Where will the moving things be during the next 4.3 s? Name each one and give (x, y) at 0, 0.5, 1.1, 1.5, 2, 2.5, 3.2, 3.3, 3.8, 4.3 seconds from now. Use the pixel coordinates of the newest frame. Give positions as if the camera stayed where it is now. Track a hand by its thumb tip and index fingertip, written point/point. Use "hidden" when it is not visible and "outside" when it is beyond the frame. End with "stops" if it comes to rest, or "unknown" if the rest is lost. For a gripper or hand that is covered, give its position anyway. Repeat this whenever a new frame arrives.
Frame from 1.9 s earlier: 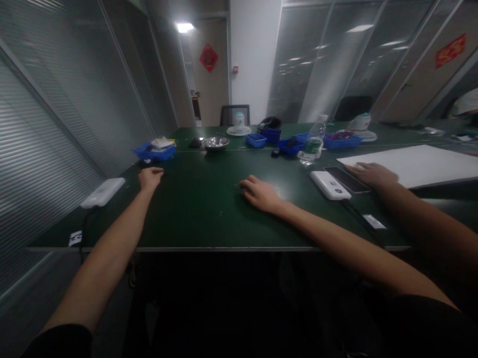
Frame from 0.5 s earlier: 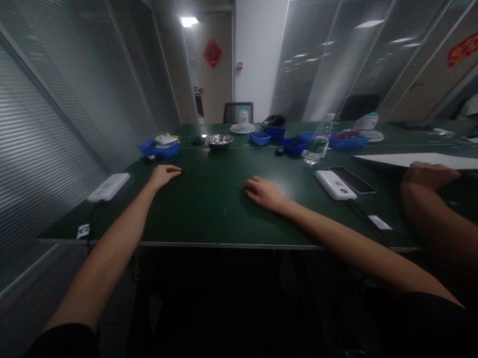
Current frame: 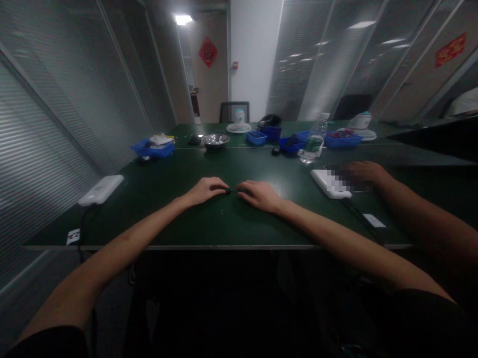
small black plastic piece: (227, 190) (229, 192) (231, 191) (193, 174) (158, 175) (179, 173) (231, 191) (231, 191) (232, 192) (177, 172)
left hand: (224, 192)/(229, 190) (225, 192)/(230, 190) (227, 192)/(233, 188) (191, 176)/(195, 172) (160, 174)/(158, 171) (179, 175)/(180, 171) (226, 192)/(231, 190) (226, 192)/(232, 190) (227, 192)/(234, 188) (174, 173)/(175, 170)

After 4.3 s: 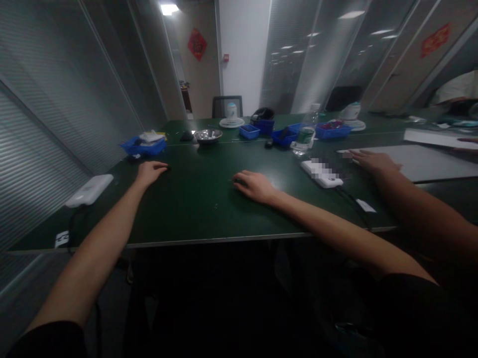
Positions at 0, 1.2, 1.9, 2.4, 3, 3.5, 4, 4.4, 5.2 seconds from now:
small black plastic piece: (169, 169) (225, 185) (215, 180) (162, 170) (149, 171) (149, 171) hidden hidden (150, 171)
left hand: (167, 170)/(168, 167) (223, 189)/(227, 186) (212, 183)/(217, 180) (162, 173)/(164, 169) (213, 180)/(214, 177) (214, 180)/(215, 180) (165, 162)/(164, 161) (151, 173)/(146, 171) (146, 172)/(145, 171)

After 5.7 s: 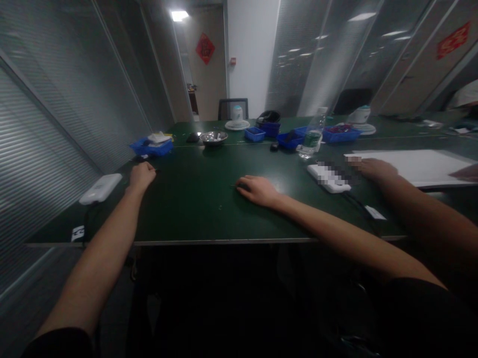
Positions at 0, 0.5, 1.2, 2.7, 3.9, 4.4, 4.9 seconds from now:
small black plastic piece: (155, 171) (166, 172) (225, 186) (218, 182) (161, 171) (158, 169) (156, 168)
left hand: (155, 173)/(155, 171) (167, 171)/(166, 171) (222, 187)/(228, 185) (217, 184)/(221, 183) (160, 173)/(161, 172) (155, 172)/(160, 170) (154, 171)/(157, 168)

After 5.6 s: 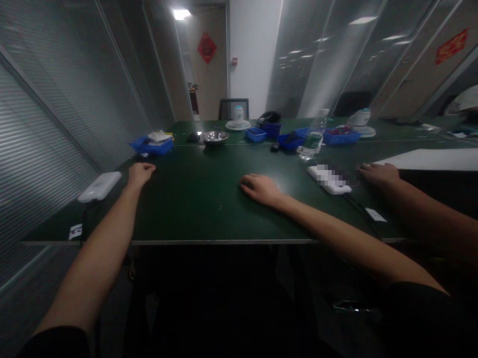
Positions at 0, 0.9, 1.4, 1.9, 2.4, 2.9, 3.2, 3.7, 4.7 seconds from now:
small black plastic piece: (155, 169) hidden hidden (160, 170) (224, 187) (228, 188) (230, 190) (226, 187) (175, 168)

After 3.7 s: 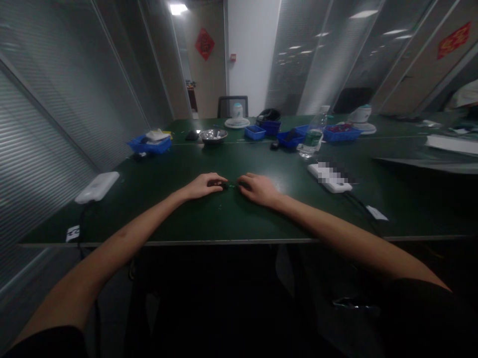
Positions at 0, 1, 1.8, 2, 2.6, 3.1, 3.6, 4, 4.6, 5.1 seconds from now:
small black plastic piece: (225, 186) (174, 168) hidden hidden (152, 171) stops
left hand: (223, 190)/(229, 184) (173, 170)/(175, 167) (157, 174)/(152, 170) (157, 174)/(151, 172) (154, 173)/(150, 171) (154, 171)/(151, 168) stops

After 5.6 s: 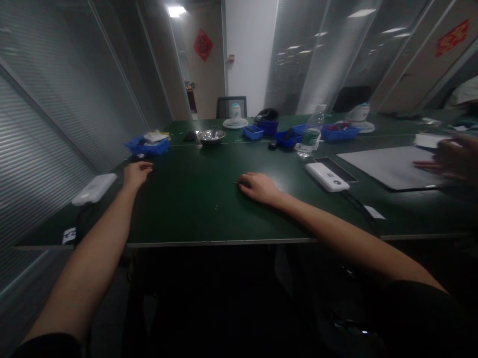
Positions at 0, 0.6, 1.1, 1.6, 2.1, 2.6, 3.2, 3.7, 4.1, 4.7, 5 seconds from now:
small black plastic piece: (152, 168) (157, 170) (160, 172) (203, 176) (225, 188) stops
thin metal pin tool: (237, 183) (237, 183) (236, 184) (237, 182) (232, 185) (229, 186) hidden hidden hidden (242, 166) (238, 170)
left hand: (152, 170)/(151, 165) (159, 170)/(158, 167) (160, 172)/(158, 170) (201, 179)/(205, 170) (222, 189)/(228, 178) (221, 188)/(225, 187) (222, 189)/(227, 188) (221, 191)/(225, 189) (225, 193)/(229, 189) (222, 190)/(227, 187) (221, 191)/(228, 187)
right hand: (241, 187)/(239, 183) (241, 187)/(239, 183) (241, 187)/(239, 183) (241, 187)/(239, 183) (237, 190)/(233, 186) (235, 192)/(231, 187) (233, 193)/(227, 188) (231, 194)/(225, 189) (231, 191)/(227, 187) (245, 169)/(243, 175) (240, 172)/(239, 182)

